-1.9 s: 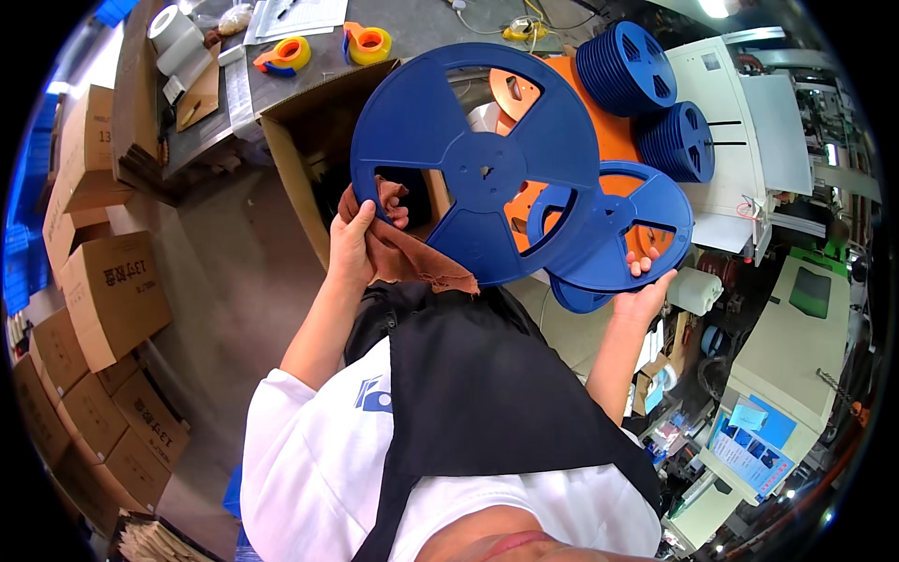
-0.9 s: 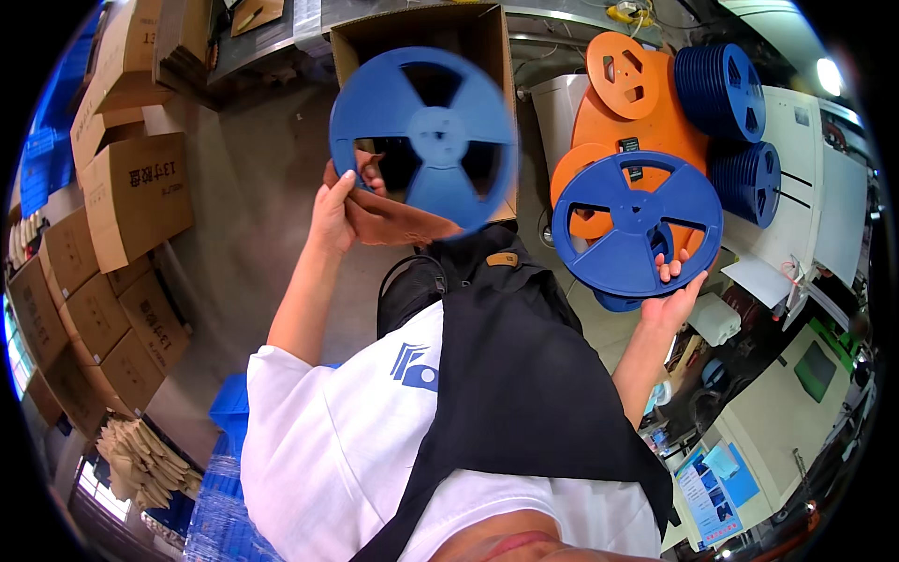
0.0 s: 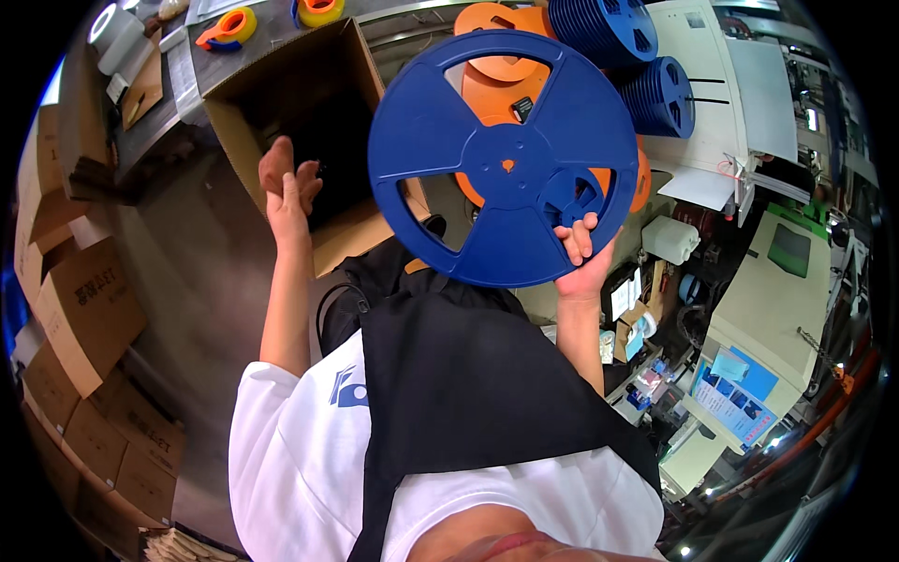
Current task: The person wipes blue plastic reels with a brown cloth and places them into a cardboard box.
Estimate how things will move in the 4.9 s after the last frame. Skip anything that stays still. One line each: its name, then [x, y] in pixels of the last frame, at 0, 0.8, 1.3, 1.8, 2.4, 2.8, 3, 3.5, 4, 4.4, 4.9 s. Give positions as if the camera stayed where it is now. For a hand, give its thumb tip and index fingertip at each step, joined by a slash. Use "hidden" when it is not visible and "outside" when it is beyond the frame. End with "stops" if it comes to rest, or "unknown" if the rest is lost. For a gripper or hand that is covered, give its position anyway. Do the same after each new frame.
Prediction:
brown cloth: [277, 164] [406, 170] [375, 200] [390, 215] [351, 214] [337, 229] [338, 245] [340, 212] [347, 206] [358, 200] hidden
blue plastic reel: [506, 163] [510, 179] [522, 146] [496, 156] [447, 143] [405, 146] [382, 161] [356, 184] [405, 108] [395, 96] [359, 122]
row of dark blue reels: [334, 157] [334, 157] [334, 157] [334, 157] [334, 157] [334, 157] [334, 157] [334, 157] [323, 128] [322, 149] [310, 144]
left hand: [291, 176]/[291, 165] [421, 218]/[430, 178] [440, 245]/[458, 211] [350, 163]/[378, 170] [303, 178]/[339, 175] [290, 200]/[315, 193] [287, 223]/[311, 213] [302, 188]/[324, 186] [377, 173]/[376, 153] [372, 193]/[391, 169] [372, 206]/[375, 187]
right hand: [622, 223]/[592, 223] [630, 227]/[602, 237] [666, 184]/[631, 167] [657, 221]/[633, 179] [601, 179]/[585, 145] [532, 137]/[524, 119] [478, 141]/[483, 120] [409, 250]/[378, 212] [442, 143]/[440, 120] [437, 117]/[439, 88] [372, 173]/[368, 142]

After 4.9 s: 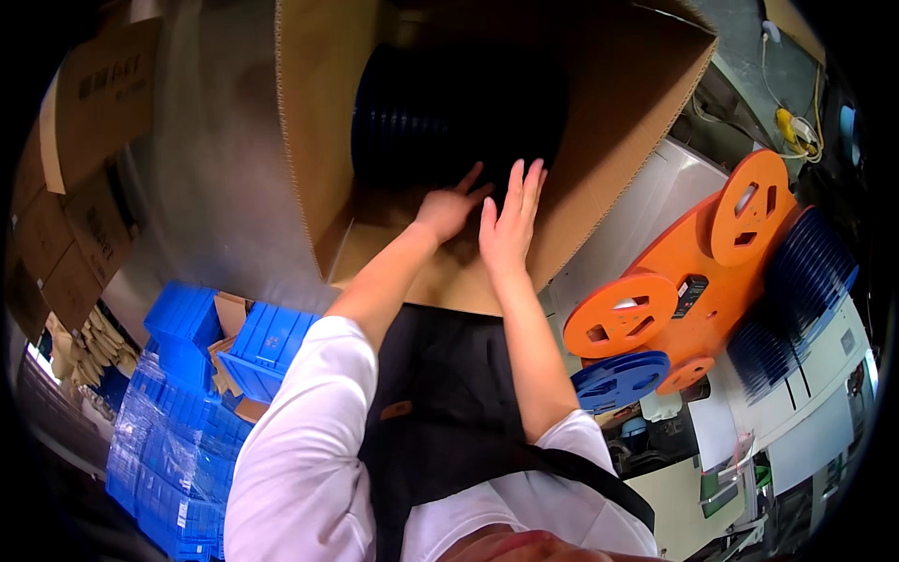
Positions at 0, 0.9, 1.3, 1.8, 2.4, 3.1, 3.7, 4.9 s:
brown cloth: hidden hidden [424, 181] [415, 175] [400, 240] [373, 235] [412, 251] [650, 504]
stack of blue plastic reels: [815, 263] [815, 263] [815, 263] [815, 263] [815, 263] [803, 273] [786, 250] [602, 353]
blue plastic reel: hidden hidden hidden hidden hidden [828, 319] [805, 275] [606, 491]
row of dark blue reels: [452, 117] [447, 117] [451, 121] [460, 123] [435, 132] stops
left hand: [463, 209]/[484, 188] [451, 159]/[445, 142] [415, 180]/[407, 154] [407, 144]/[397, 119] [401, 243]/[387, 209] [365, 240]/[376, 223] [396, 261]/[406, 241] [555, 498]/[634, 518]
right hand: [498, 197]/[529, 161] [482, 164]/[494, 161] [502, 194]/[517, 166] [513, 164]/[531, 144] [484, 224]/[508, 194] [822, 277]/[828, 289] [775, 223]/[776, 222] outside/[623, 544]

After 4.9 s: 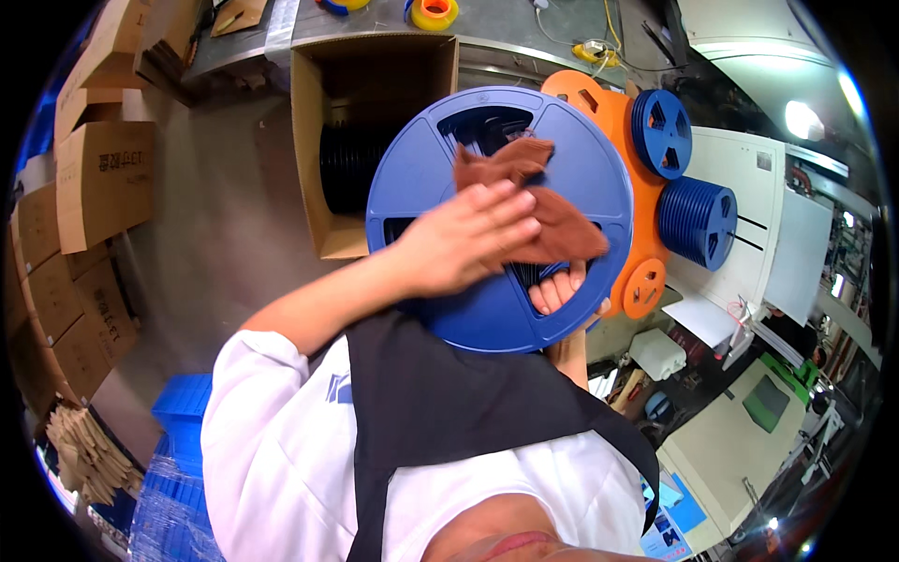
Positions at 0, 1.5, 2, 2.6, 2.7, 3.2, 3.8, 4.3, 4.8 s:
brown cloth: [531, 204] [367, 201] [351, 185] [415, 143] [418, 144] [383, 168] [447, 232] [441, 257] [369, 227]
stack of blue plastic reels: [501, 221] [559, 263] [549, 266] [548, 275] [547, 277] [549, 268] [552, 241] [535, 254] [558, 283]
blue plastic reel: [501, 218] [439, 149] [373, 149] [412, 119] [413, 121] hidden hidden hidden hidden
blue plastic reel: hidden [549, 257] [539, 257] [540, 261] [541, 263] [541, 256] [552, 240] [532, 249] [455, 169]
left hand: [483, 251]/[517, 203] [328, 201]/[338, 190] [323, 183]/[333, 169] [402, 137]/[405, 129] [405, 137]/[408, 131] [372, 173]/[381, 159] [407, 256]/[447, 239] [410, 263]/[438, 253] [358, 217]/[369, 198]
right hand: [606, 308]/[580, 286] [622, 308]/[606, 288] [617, 310]/[601, 291] [604, 320]/[591, 300] [603, 322]/[590, 302] [605, 316]/[590, 296] [632, 349]/[616, 330] [633, 337]/[614, 309] [610, 319]/[599, 299]

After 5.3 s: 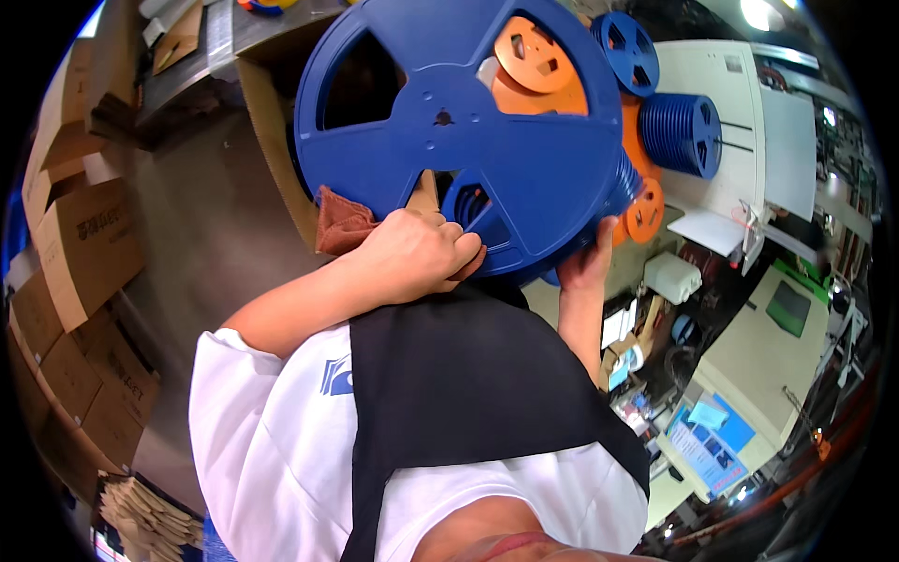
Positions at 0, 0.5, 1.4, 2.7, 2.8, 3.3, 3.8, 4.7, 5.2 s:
brown cloth: [344, 223] [365, 208] [453, 181] [351, 201] [337, 191] [319, 192] [363, 117] [352, 133] [446, 157]
stack of blue plastic reels: [555, 204] [551, 193] [563, 198] [548, 210] [545, 211] [537, 202] [545, 205] [542, 162] [523, 174]
blue plastic reel: [452, 124] [484, 158] [514, 166] [418, 93] [400, 87] [343, 116] [361, 88] hidden hidden
blue plastic reel: hidden hidden hidden [541, 196] [538, 194] [528, 187] [534, 194] [541, 157] [519, 168]
left hand: [468, 265]/[451, 254] [427, 282]/[441, 263] [489, 233]/[527, 216] [335, 175]/[331, 152] [323, 177]/[321, 152] [316, 180]/[310, 162] [357, 119]/[355, 109] [350, 163]/[347, 135] [493, 195]/[514, 138]
right hand: [617, 219]/[585, 193] [598, 218]/[579, 179] [624, 235]/[603, 197] [613, 228]/[602, 213] [609, 231]/[600, 216] [601, 226]/[590, 212] [595, 235]/[584, 221] [644, 254]/[627, 244] [624, 266]/[606, 255]

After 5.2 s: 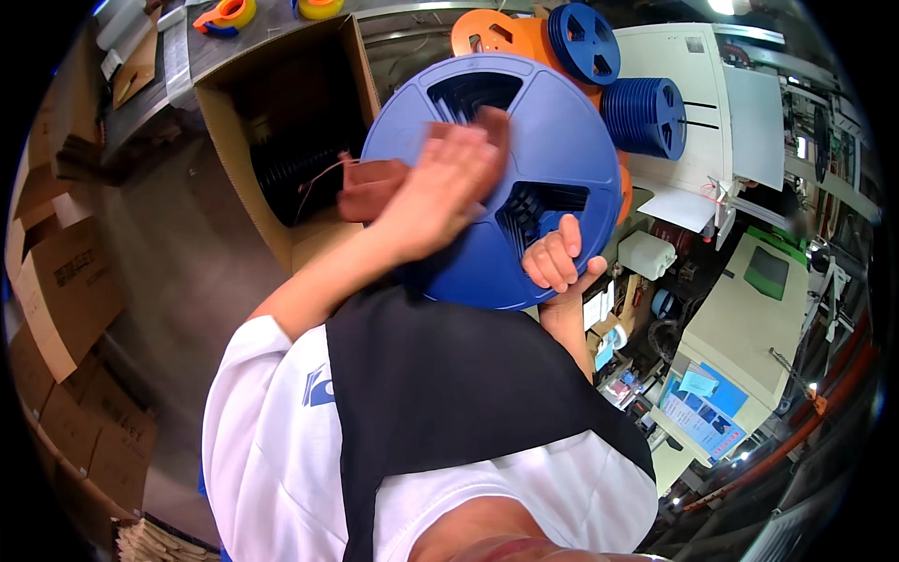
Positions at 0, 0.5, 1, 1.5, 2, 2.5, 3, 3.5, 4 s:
brown cloth: [414, 171] [407, 158] [420, 204] [373, 203] [311, 218] [289, 202] [321, 140] [315, 157] [436, 223]
stack of blue plastic reels: [492, 183] [498, 194] [502, 175] [524, 203] [523, 212] [526, 211] [534, 209] [516, 178] [497, 180]
blue plastic reel: [487, 177] [483, 190] [499, 162] [423, 129] [383, 130] [305, 154] [314, 110] hidden hidden
blue plastic reel: hidden hidden hidden [510, 191] [510, 200] [512, 198] [521, 199] [511, 172] [493, 179]
left hand: [463, 205]/[481, 148] [416, 193]/[420, 149] [397, 239]/[424, 207] [350, 231]/[366, 204] [302, 222]/[316, 197] [289, 211]/[288, 196] [315, 146]/[317, 134] [312, 170]/[313, 141] [402, 244]/[435, 220]
right hand: [598, 263]/[579, 254] [592, 274]/[572, 264] [621, 227]/[601, 217] [587, 195]/[561, 174] [578, 221]/[563, 207] [579, 225]/[566, 210] [580, 238]/[568, 221] [604, 239]/[588, 230] [613, 260]/[591, 257]

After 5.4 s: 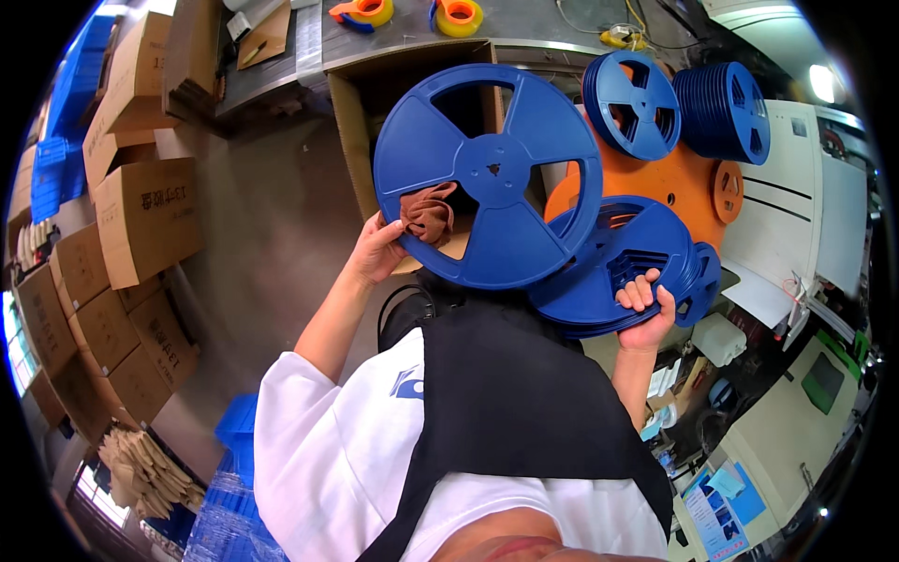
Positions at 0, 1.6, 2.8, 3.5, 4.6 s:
brown cloth: [426, 215] [441, 196] [480, 271] [394, 222] [423, 161]
stack of blue plastic reels: [612, 267] [613, 223] [599, 269] [612, 263] [619, 269]
blue plastic reel: [604, 253] [613, 214] [582, 249] [473, 156] [425, 139]
left hand: [399, 222]/[410, 207] [438, 196]/[434, 169] [478, 285]/[503, 267] [378, 216]/[390, 198] [420, 152]/[422, 151]
right hand: [662, 290]/[655, 277] [692, 319]/[682, 300] [682, 270]/[658, 236] [673, 279]/[656, 270] [660, 298]/[650, 286]

